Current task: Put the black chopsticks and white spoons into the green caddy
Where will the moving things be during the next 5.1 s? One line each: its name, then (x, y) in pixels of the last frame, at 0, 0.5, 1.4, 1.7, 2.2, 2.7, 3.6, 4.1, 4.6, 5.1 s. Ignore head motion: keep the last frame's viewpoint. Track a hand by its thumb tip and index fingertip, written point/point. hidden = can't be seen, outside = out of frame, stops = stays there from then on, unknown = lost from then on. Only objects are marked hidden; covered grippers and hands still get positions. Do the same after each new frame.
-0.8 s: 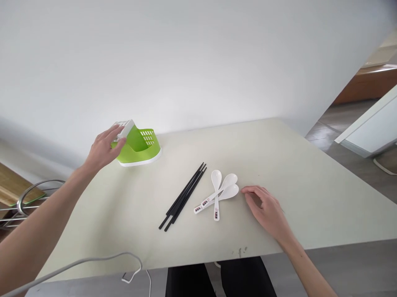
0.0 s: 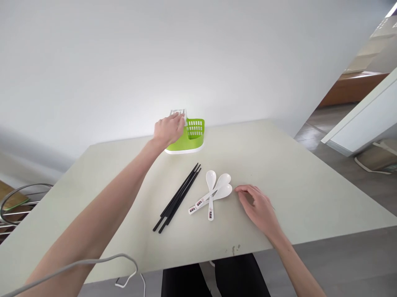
green utensil caddy: (185, 136) (206, 144) (201, 146) stops
pair of black chopsticks: (176, 196) (176, 196) (174, 195) (167, 190) (154, 193) (143, 199) (180, 213) (189, 216) (187, 214) (186, 211)
left hand: (182, 119)/(184, 118) (204, 126)/(204, 126) (175, 194)/(173, 195) (161, 196)/(160, 200) (143, 200)/(144, 205) (142, 200)/(144, 194) (187, 225)/(191, 231) (194, 235)/(186, 241) (189, 230)/(192, 244) (186, 225)/(191, 241)
right hand: (241, 193)/(235, 193) (241, 192)/(235, 193) (239, 192)/(234, 194) (239, 192)/(234, 195) (238, 193)/(234, 195) (235, 197)/(231, 196) (191, 207)/(185, 200) (186, 188)/(185, 199) (185, 183)/(184, 193) (182, 182)/(182, 191)

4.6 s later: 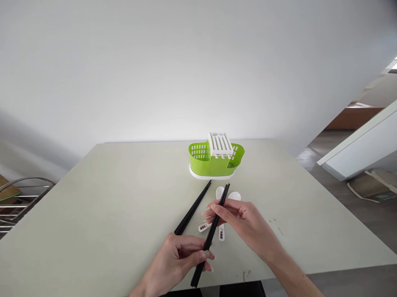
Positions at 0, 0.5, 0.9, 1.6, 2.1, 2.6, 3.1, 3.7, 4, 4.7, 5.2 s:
pair of black chopsticks: (211, 234) (210, 231) (212, 222) (217, 121) (194, 140) stops
pair of black chopsticks: (190, 212) (190, 212) (190, 212) (190, 212) (190, 212) (190, 212) (190, 212) (190, 212) (184, 210) (187, 200) (183, 198)
left hand: (213, 251)/(212, 265) (210, 245)/(211, 261) (209, 236)/(209, 249) (172, 166)/(177, 175) (179, 168)/(181, 179) (180, 169)/(182, 180) (181, 169)/(182, 180) (199, 198)/(194, 197) (198, 198)/(193, 197) (181, 200)/(180, 205) (172, 202)/(173, 206)
right hand: (215, 204)/(207, 211) (213, 203)/(206, 209) (218, 195)/(216, 205) (212, 107)/(217, 114) (186, 131)/(193, 134) (185, 133)/(192, 135) (192, 127)/(195, 121) (240, 218)/(233, 223) (256, 248)/(248, 259) outside outside

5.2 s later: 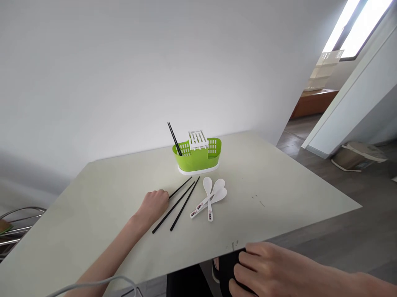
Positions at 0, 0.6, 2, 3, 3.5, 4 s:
pair of black chopsticks: (172, 195) (179, 187) (182, 193) (193, 226) stops
left hand: (163, 200)/(164, 205) (179, 178)/(180, 181) (196, 214)/(196, 219) (204, 244)/(196, 246) (203, 245)/(198, 245) (202, 248)/(195, 249)
right hand: (245, 284)/outside (221, 261)/(230, 262) (202, 219)/(208, 218) (192, 186)/(202, 192) stops

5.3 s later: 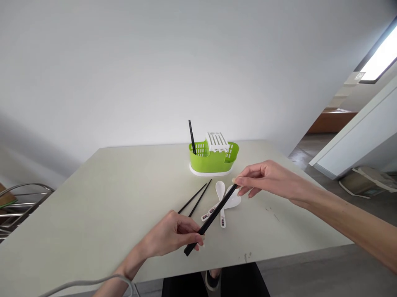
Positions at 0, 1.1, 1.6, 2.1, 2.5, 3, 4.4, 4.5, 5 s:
pair of black chopsticks: (212, 218) (203, 138) (202, 140) (198, 138) stops
pair of black chopsticks: (196, 200) (196, 200) (196, 200) (196, 200) (196, 200) (196, 200) (180, 189) (177, 188) (170, 187)
left hand: (205, 238)/(202, 246) (169, 172)/(170, 183) (171, 172)/(171, 184) (172, 172)/(171, 185) (172, 173)/(171, 185) (182, 186)/(176, 194) (161, 198)/(165, 203) (160, 196)/(164, 200) (153, 193)/(158, 197)
right hand: (234, 181)/(234, 187) (203, 122)/(209, 122) (200, 126)/(204, 126) (195, 125)/(199, 124) (197, 124)/(200, 123) (239, 146)/(232, 147) (272, 255)/(268, 261) stops

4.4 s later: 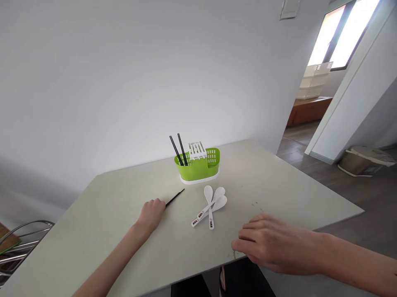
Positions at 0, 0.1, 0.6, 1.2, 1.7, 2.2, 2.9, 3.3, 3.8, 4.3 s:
pair of black chopsticks: (169, 202) (167, 202) (160, 202) (181, 188) (183, 191) (183, 192) (183, 198) (184, 197) (187, 194) (156, 164)
left hand: (155, 214)/(160, 218) (153, 213)/(158, 216) (147, 210)/(151, 213) (181, 185)/(182, 187) (183, 189)/(187, 189) (186, 195)/(189, 196) (177, 188)/(181, 189) (177, 187)/(182, 188) (178, 183)/(181, 185) (147, 160)/(147, 160)
right hand: (250, 248)/(247, 255) (250, 249)/(248, 256) (250, 248)/(248, 256) (209, 234)/(203, 220) (194, 214)/(193, 223) (193, 217)/(191, 223) (197, 223)/(194, 229) (200, 222)/(197, 228) (206, 218)/(200, 223) (250, 190)/(247, 191)

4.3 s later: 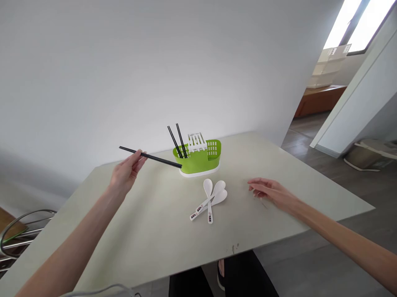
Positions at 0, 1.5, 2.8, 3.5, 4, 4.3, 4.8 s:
pair of black chopsticks: (151, 157) (177, 141) stops
white spoon: (212, 196) (212, 196) (212, 196) (211, 192) (212, 186) (199, 172) (161, 138)
left hand: (141, 152)/(141, 152) (177, 143)/(170, 144) (221, 181)/(218, 178) (215, 178)/(216, 176) (213, 168)/(212, 171) (194, 152)/(191, 154) (147, 128)/(145, 130)
right hand: (251, 184)/(248, 185) (255, 187)/(254, 192) stops

